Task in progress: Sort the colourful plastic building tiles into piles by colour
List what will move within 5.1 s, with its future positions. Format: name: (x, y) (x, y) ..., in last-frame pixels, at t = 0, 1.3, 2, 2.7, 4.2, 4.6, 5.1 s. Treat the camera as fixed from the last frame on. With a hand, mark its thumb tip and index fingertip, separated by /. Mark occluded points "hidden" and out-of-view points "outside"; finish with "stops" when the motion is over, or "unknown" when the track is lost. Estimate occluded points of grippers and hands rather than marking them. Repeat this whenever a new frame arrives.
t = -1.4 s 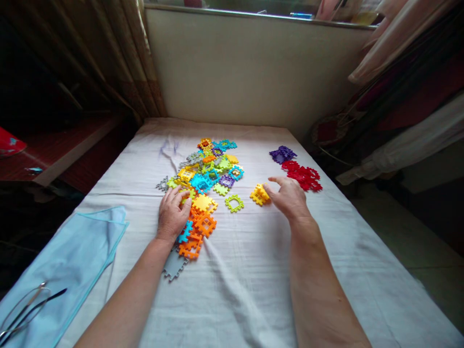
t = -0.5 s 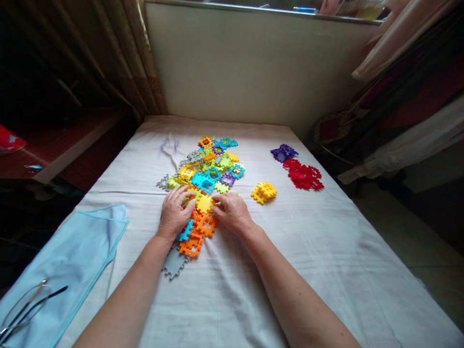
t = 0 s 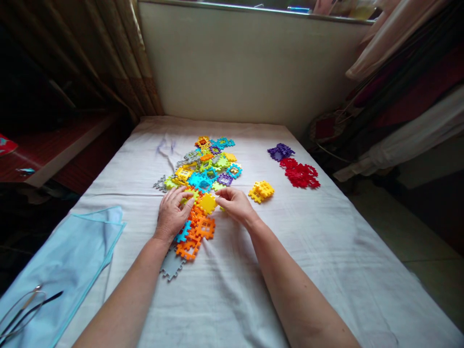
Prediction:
solid yellow square tile: (207, 203) (258, 196) (258, 196) (258, 196) (258, 196) (258, 196) hidden
yellow square frame tile: hidden (207, 206) (205, 206) (258, 185) (265, 190) stops
solid grey square tile: (171, 266) (171, 266) (171, 266) (171, 266) (171, 266) (171, 266) (151, 245)
blue window tile: (183, 232) (183, 232) (183, 232) (183, 232) (183, 232) (160, 214) (163, 213)
bunch of orange tiles: (196, 232) (196, 232) (196, 232) (196, 232) (192, 231) (185, 211) (188, 208)
left hand: (191, 200)/(191, 197) (192, 201)/(189, 200) (189, 200)/(190, 199) (189, 200)/(190, 198) (163, 190)/(169, 185) (137, 184)/(154, 183) (140, 184)/(155, 184)
right hand: (216, 199)/(212, 196) (219, 199)/(218, 200) (211, 202)/(215, 203) (265, 185)/(265, 187) (193, 255)/(195, 265) (180, 249)/(173, 246) (178, 235)/(172, 232)

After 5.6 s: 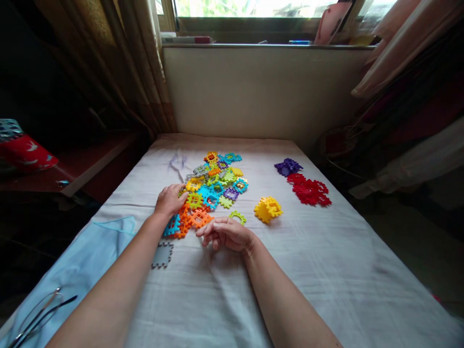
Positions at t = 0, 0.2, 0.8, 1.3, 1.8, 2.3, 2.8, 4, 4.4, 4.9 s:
yellow triangle tile: hidden (184, 190) (181, 183) (219, 178) (255, 202) stops
yellow lattice tile: hidden hidden (196, 181) (196, 181) (196, 181) (196, 181) (196, 181) (259, 208) stops
lime green round-hole tile: (237, 218) (237, 218) (237, 218) (237, 218) (237, 218) (237, 218) (237, 218) (237, 218) (244, 222) (221, 230)
left hand: (186, 193)/(187, 187) (188, 194)/(188, 188) (180, 186)/(179, 185) (216, 182)/(218, 177) (251, 206)/(256, 203) (230, 209)/(235, 205) (194, 188)/(196, 183) (255, 210)/(259, 207) (249, 224)/(249, 221) (224, 204)/(221, 202)
right hand: (213, 227)/(206, 236) (215, 226)/(209, 235) (326, 198)/(314, 215) (316, 194)/(314, 204) (310, 192)/(310, 200) (308, 192)/(309, 199) (306, 192)/(307, 199) stops

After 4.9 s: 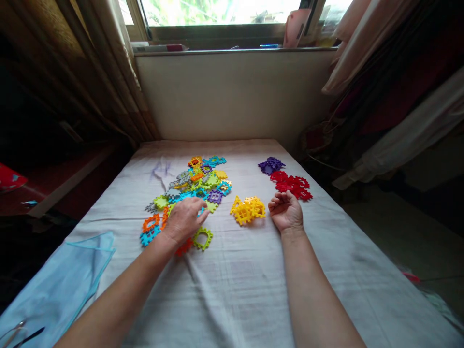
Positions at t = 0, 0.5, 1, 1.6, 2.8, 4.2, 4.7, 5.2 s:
yellow arch frame tile: hidden hidden (180, 187) (179, 188) (249, 215) (247, 223) stops
small yellow tile: hidden hidden hidden (221, 175) (221, 175) (221, 175) (221, 174) (232, 175)
left hand: (206, 210)/(204, 208) (180, 186)/(180, 181) (180, 186)/(179, 183) (180, 188)/(177, 186) (243, 211)/(246, 211) (203, 188)/(200, 188) (220, 178)/(216, 179) (229, 177)/(232, 176)

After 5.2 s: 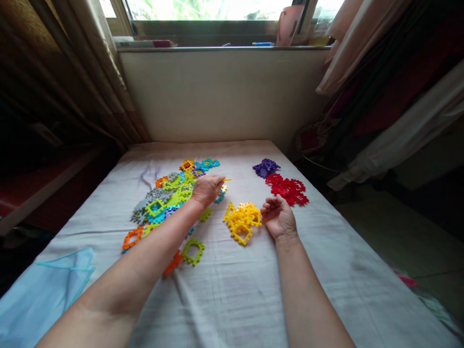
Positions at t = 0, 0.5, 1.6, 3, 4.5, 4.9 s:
small yellow tile: (225, 180) (241, 203) (241, 203) hidden hidden hidden
glossy yellow tile: (223, 188) (223, 188) (220, 187) (240, 203) hidden hidden
yellow perforated tile: hidden hidden hidden (193, 176) (238, 210) (239, 210)
left hand: (222, 183)/(225, 181) (232, 204)/(239, 194) (221, 194)/(217, 188) (196, 180)/(193, 171) (239, 219)/(240, 206) (202, 183)/(203, 179)

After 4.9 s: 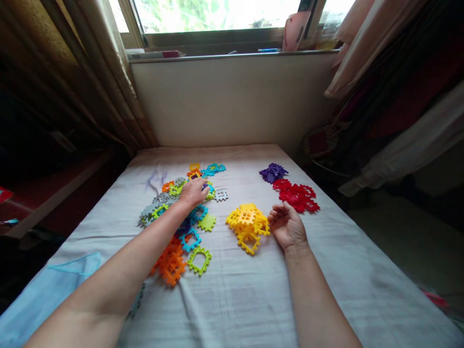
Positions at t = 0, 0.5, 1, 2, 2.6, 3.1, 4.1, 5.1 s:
yellow open frame tile: (194, 174) (195, 175) (195, 176) (251, 215) hidden hidden hidden hidden
pile of yellow tiles: (248, 225) (248, 225) (248, 225) (248, 225) (242, 227) (239, 208) (238, 188) (232, 178)
left hand: (209, 189)/(209, 184) (195, 183)/(195, 183) (194, 190)/(192, 187) (243, 220)/(242, 219) (208, 258)/(213, 245) (187, 260)/(194, 245) (186, 260)/(192, 245) (179, 252)/(180, 233)
right hand: (280, 199)/(283, 207) (281, 200)/(283, 208) (281, 200)/(283, 207) (283, 201)/(284, 208) (239, 246)/(238, 225) (238, 220)/(240, 205) (233, 195)/(238, 182) (200, 166)/(210, 164)

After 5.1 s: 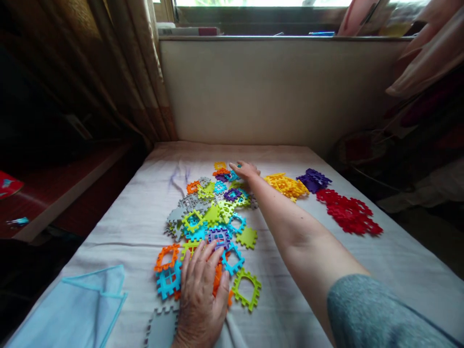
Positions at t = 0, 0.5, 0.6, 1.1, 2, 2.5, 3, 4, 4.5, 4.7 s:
yellow window frame tile: (220, 165) (220, 165) (220, 165) (216, 166) (241, 163) (270, 170) (270, 170) hidden hidden hidden
pile of yellow tiles: (286, 187) (286, 187) (286, 187) (286, 187) (286, 187) (278, 184) (270, 177) (277, 182) stops
solid grey square tile: (161, 329) (161, 329) (161, 329) (161, 329) (161, 329) (161, 329) (161, 329) (161, 329) (184, 316) (193, 311)
blue window tile: (169, 281) (169, 281) (169, 281) (169, 281) (169, 281) (169, 281) (169, 281) (169, 281) (184, 280) (190, 279)
bunch of orange tiles: (214, 319) (214, 319) (214, 319) (214, 319) (214, 319) (214, 319) (214, 319) (214, 319) (213, 319) (222, 335)
left hand: (220, 273)/(223, 250) (216, 272)/(221, 251) (216, 271)/(220, 251) (214, 270)/(217, 250) (216, 270)/(219, 251) (217, 270)/(219, 251) (217, 270)/(220, 251) (216, 280)/(220, 256) (196, 272)/(185, 247) (174, 266)/(175, 247)
right hand: (229, 165)/(237, 163) (220, 177)/(222, 174) (227, 170)/(230, 166) (219, 170)/(219, 170) (240, 170)/(246, 164) (272, 194)/(288, 174) (266, 181)/(278, 167) (229, 189)/(230, 181) (236, 228)/(235, 215) (252, 250)/(245, 236)

